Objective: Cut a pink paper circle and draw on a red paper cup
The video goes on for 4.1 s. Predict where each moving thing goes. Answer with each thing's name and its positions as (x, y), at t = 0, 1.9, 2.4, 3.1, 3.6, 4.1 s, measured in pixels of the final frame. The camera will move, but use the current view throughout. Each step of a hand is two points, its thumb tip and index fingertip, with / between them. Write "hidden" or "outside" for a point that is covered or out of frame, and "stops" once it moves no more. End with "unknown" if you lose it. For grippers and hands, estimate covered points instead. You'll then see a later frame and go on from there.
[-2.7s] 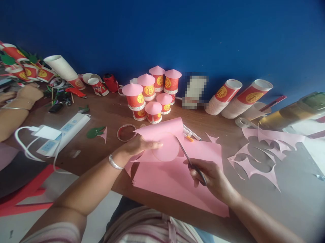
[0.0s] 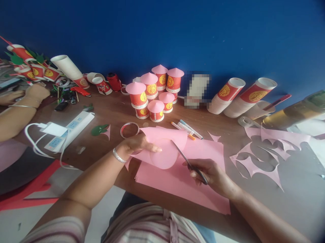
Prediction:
black-handled scissors: (189, 164) (188, 167) (188, 168) (187, 168) (187, 170) (199, 156)
pink paper sheet with curved cutouts: (168, 138) hidden (167, 142) (167, 143) (167, 144) (179, 133)
pink paper circle: (164, 154) hidden (160, 161) (160, 164) (160, 165) (177, 141)
right hand: (188, 172)/(183, 168) (185, 177)/(185, 178) (185, 178)/(185, 179) (184, 179)/(183, 180) (184, 179)/(187, 183) (202, 165)/(192, 163)

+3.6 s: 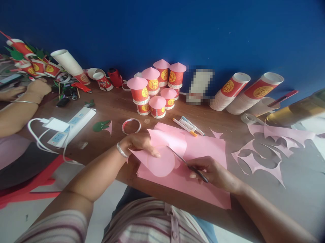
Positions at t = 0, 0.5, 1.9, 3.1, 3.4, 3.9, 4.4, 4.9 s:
black-handled scissors: (189, 165) (202, 152) (191, 158) stops
pink paper sheet with curved cutouts: (169, 140) (181, 129) (192, 133) (197, 135) stops
pink paper circle: (161, 161) (179, 136) (175, 137) (176, 143) (176, 143) stops
left hand: (159, 157)/(160, 152) (148, 121)/(169, 134) (177, 133)/(175, 138) (179, 140)/(177, 142) (179, 141)/(177, 143) (179, 139)/(178, 141) (178, 139)/(181, 134) (178, 137)/(168, 143)
right hand: (186, 175)/(189, 178) (205, 160)/(194, 159) (193, 163)/(182, 160) (194, 161)/(188, 168) (194, 161)/(190, 171) stops

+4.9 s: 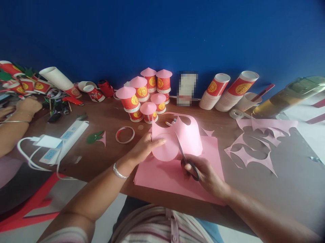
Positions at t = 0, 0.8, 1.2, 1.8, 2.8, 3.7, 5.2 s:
pink paper sheet with curved cutouts: (186, 136) (184, 136) (185, 137) (184, 137) (183, 138) (181, 139) (179, 141)
left hand: (168, 140)/(160, 147) (167, 140)/(165, 144) (167, 140)/(166, 143) (166, 140)/(170, 135) (164, 141)/(169, 133) (163, 142)/(167, 136) (162, 138)/(155, 142)
right hand: (185, 162)/(186, 172) (185, 164)/(186, 172) (185, 163)/(187, 173) (184, 165)/(182, 169) (183, 165)/(187, 173) (183, 167)/(182, 172) (183, 166)/(179, 169)

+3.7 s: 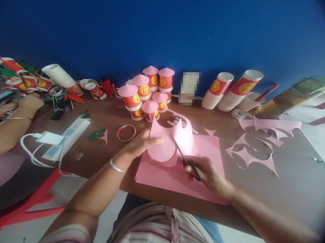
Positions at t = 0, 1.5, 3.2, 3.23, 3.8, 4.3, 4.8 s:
pink paper sheet with curved cutouts: (182, 138) (181, 140) (180, 142) stops
left hand: (165, 140)/(169, 134) (164, 137)/(157, 141) (164, 136)/(158, 140) (164, 136)/(158, 140) (165, 137)/(163, 139) stops

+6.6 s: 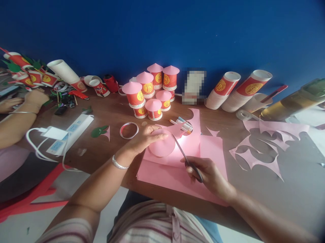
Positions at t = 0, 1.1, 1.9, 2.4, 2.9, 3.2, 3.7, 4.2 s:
left hand: (168, 135)/(167, 137) (169, 139)/(159, 143) (168, 139)/(161, 142) (168, 136)/(164, 140) (169, 138)/(165, 143) (169, 138)/(166, 142) (170, 140)/(164, 144) (169, 141)/(163, 144)

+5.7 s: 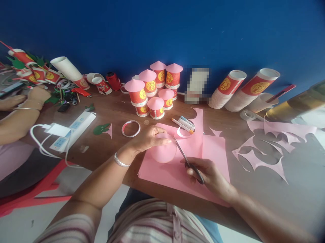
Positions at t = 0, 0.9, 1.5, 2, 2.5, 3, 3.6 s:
black-handled scissors: (188, 163) (189, 163) (189, 163) (189, 163) (188, 162) (195, 154) (182, 146)
pink paper circle: (164, 148) (164, 149) (162, 145) (161, 144) (162, 141) (162, 136) (154, 123)
left hand: (172, 142)/(161, 145) (173, 143)/(160, 144) (172, 140)/(171, 137) (171, 139)/(170, 136) (170, 135)/(164, 136) (170, 130)/(160, 134) (155, 115)/(154, 115)
right hand: (185, 168)/(185, 171) (185, 167)/(184, 170) (185, 167)/(184, 170) (186, 166)/(183, 168) (185, 168)/(181, 165) (190, 158)/(187, 153) (191, 147)/(184, 141)

